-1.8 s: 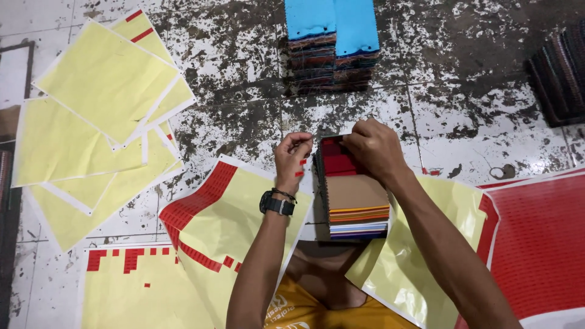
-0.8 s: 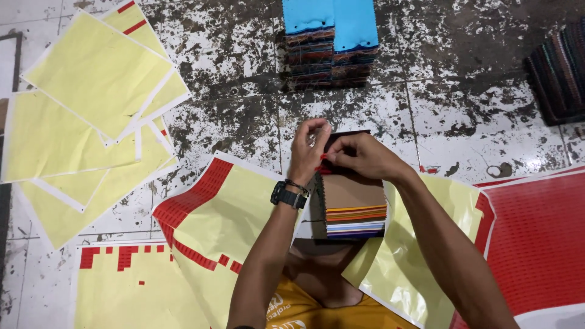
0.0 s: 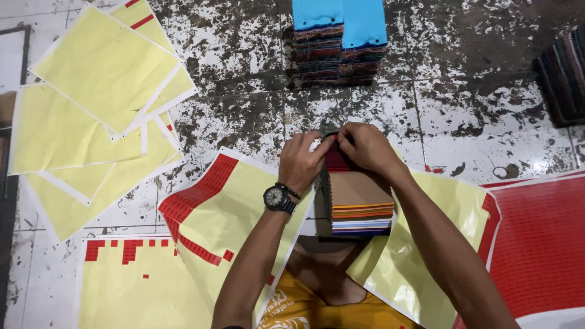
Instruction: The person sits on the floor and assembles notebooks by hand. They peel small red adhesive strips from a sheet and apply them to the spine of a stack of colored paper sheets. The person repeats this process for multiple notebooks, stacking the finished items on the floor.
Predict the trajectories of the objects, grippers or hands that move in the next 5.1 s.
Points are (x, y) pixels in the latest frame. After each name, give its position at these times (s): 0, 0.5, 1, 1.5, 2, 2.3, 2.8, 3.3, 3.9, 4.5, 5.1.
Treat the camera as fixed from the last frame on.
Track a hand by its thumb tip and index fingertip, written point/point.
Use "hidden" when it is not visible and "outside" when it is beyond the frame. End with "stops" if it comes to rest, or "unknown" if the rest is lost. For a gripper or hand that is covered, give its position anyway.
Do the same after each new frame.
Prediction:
glossy yellow backing sheet with red stickers: (429, 245) (429, 245) (429, 245) (429, 245) (429, 245) (429, 245) (429, 245) (429, 245) (429, 245) (429, 245) (410, 241)
small red sticker: hidden hidden (318, 157) (328, 155) (333, 137) (333, 137) (332, 137) hidden hidden hidden hidden
left hand: (320, 143)/(329, 138) (307, 138)/(318, 127) (318, 120)/(327, 115) (316, 118)/(324, 116) (305, 137)/(308, 132) (321, 143)/(331, 138) (314, 141)/(327, 133) (342, 153)/(345, 148) (342, 163)/(346, 158) (335, 160)/(343, 153) (483, 244)/(489, 238)
right hand: (338, 140)/(341, 141) (342, 131)/(346, 136) (333, 157)/(331, 153) (331, 158)/(329, 157) (337, 139)/(339, 141) (334, 140)/(338, 142) (346, 133)/(349, 134) (354, 157)/(355, 154) (363, 167)/(362, 161) (367, 163)/(362, 159) (476, 208)/(487, 213)

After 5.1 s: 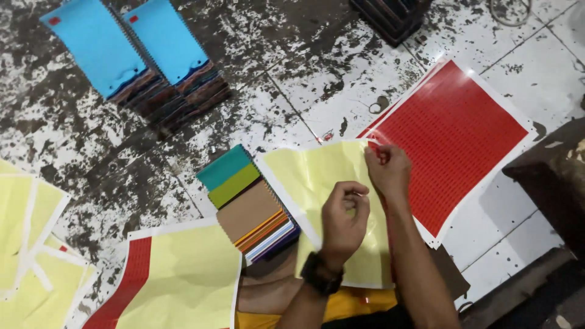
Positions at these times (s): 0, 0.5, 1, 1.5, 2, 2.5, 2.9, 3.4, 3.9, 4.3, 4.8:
glossy yellow backing sheet with red stickers: (336, 210) (336, 213) (333, 218) (332, 221) (331, 220) (331, 219) (333, 219) (334, 220) (349, 216) (360, 220) (344, 210)
small red sticker: hidden hidden hidden hidden hidden hidden hidden hidden hidden (272, 224) (188, 194)
small red sticker: hidden hidden hidden hidden hidden hidden hidden (358, 164) (315, 180) (248, 204) hidden
small red sticker: hidden hidden hidden hidden hidden (375, 164) (365, 158) (352, 151) (338, 149) (231, 191) hidden
small red sticker: hidden hidden hidden hidden (368, 153) (364, 148) (356, 147) (346, 145) (323, 141) (211, 197) (166, 180)
left hand: (363, 197)/(364, 190) (368, 184)/(368, 169) (371, 187)/(367, 171) (378, 174)/(374, 168) (374, 163)/(369, 155) (372, 165)/(364, 150) (375, 164)/(358, 138) (359, 168)/(345, 147) (347, 163)/(320, 140) (261, 230)/(217, 189) (160, 198)/(192, 188)
right hand: (367, 154)/(378, 151) (371, 164)/(380, 160) (377, 167)/(379, 165) (389, 171)/(380, 169) (371, 166)/(379, 164) (376, 159)/(381, 154) (388, 163)/(379, 161) (367, 153)/(374, 153) (355, 180)/(354, 163) (271, 176)/(260, 169) (211, 179)/(207, 171)

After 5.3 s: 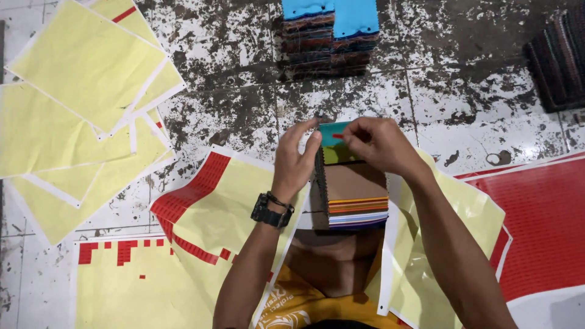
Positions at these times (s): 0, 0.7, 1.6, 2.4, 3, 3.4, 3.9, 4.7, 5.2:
small red sticker: (338, 136) (327, 128) hidden hidden hidden hidden hidden hidden hidden
small red sticker: hidden hidden hidden hidden (316, 128) hidden hidden (303, 132) (330, 136)
left hand: (316, 132)/(320, 125) (308, 139)/(322, 130) (310, 144)/(320, 119) (306, 137)/(320, 132) (312, 138)/(316, 112) (298, 143)/(313, 134) (299, 142)/(315, 127) (296, 136)/(299, 121) (312, 136)/(318, 117)
right hand: (346, 144)/(345, 141) (331, 134)/(334, 131) (334, 140)/(333, 139) (343, 129)/(341, 116) (335, 140)/(332, 137) (331, 132)/(331, 131) (343, 130)/(344, 124) (351, 147)/(354, 145) (338, 141)/(337, 140)

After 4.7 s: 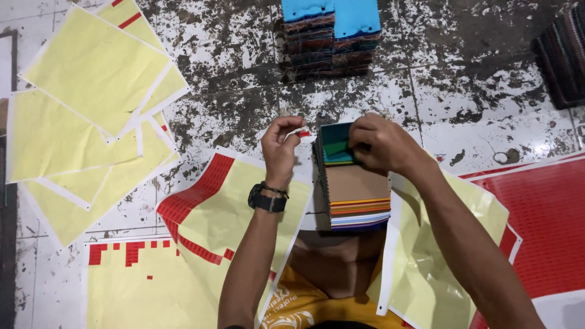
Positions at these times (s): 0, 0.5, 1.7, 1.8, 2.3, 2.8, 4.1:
small red sticker: (303, 133) (331, 138) (334, 135) (335, 135) (344, 118) (334, 127) hidden
left hand: (297, 138)/(300, 123) (313, 138)/(319, 119) (312, 143)/(322, 133) (326, 153)/(331, 137) (330, 141)/(331, 141) (324, 136)/(330, 134) (328, 132)/(328, 130)
right hand: (353, 149)/(355, 147) (339, 142)/(338, 142) (338, 140)/(340, 137) (340, 138)/(342, 136) (348, 135)/(351, 120) (339, 144)/(339, 128) (336, 138)/(335, 136)

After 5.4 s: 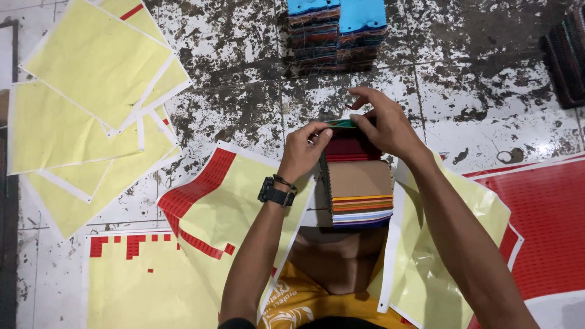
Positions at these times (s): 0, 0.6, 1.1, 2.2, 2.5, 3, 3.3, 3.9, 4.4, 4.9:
left hand: (331, 132)/(329, 128) (322, 126)/(329, 124) (337, 143)/(335, 132) (333, 135)/(333, 131) (331, 137)/(332, 131) (321, 125)/(327, 118) (331, 125)/(329, 118) (329, 125)/(329, 120) (318, 126)/(325, 121) (339, 148)/(338, 142)
right hand: (355, 116)/(349, 87) (359, 119)/(358, 88) (360, 134)/(355, 97) (358, 128)/(350, 96) (354, 124)/(345, 99) (342, 131)/(335, 108) (344, 130)/(338, 109) (348, 125)/(352, 122) (350, 135)/(347, 129) (352, 134)/(350, 129)

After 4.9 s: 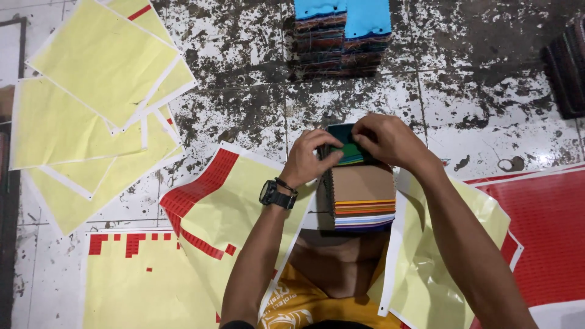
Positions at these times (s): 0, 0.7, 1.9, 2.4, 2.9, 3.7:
stack of multicolored fabric swatches: (360, 179) (361, 179) (359, 179) (362, 179) (361, 180) (332, 194)
left hand: (342, 152)/(342, 145) (339, 133)/(337, 135) (341, 148)/(347, 143) (341, 156)/(349, 151) (339, 156)/(345, 153) (211, 281)/(207, 268)
right hand: (356, 139)/(354, 133) (356, 137)/(351, 131) (360, 163)/(359, 159) (366, 147)/(363, 141) (367, 159)/(366, 153) (264, 288)/(263, 266)

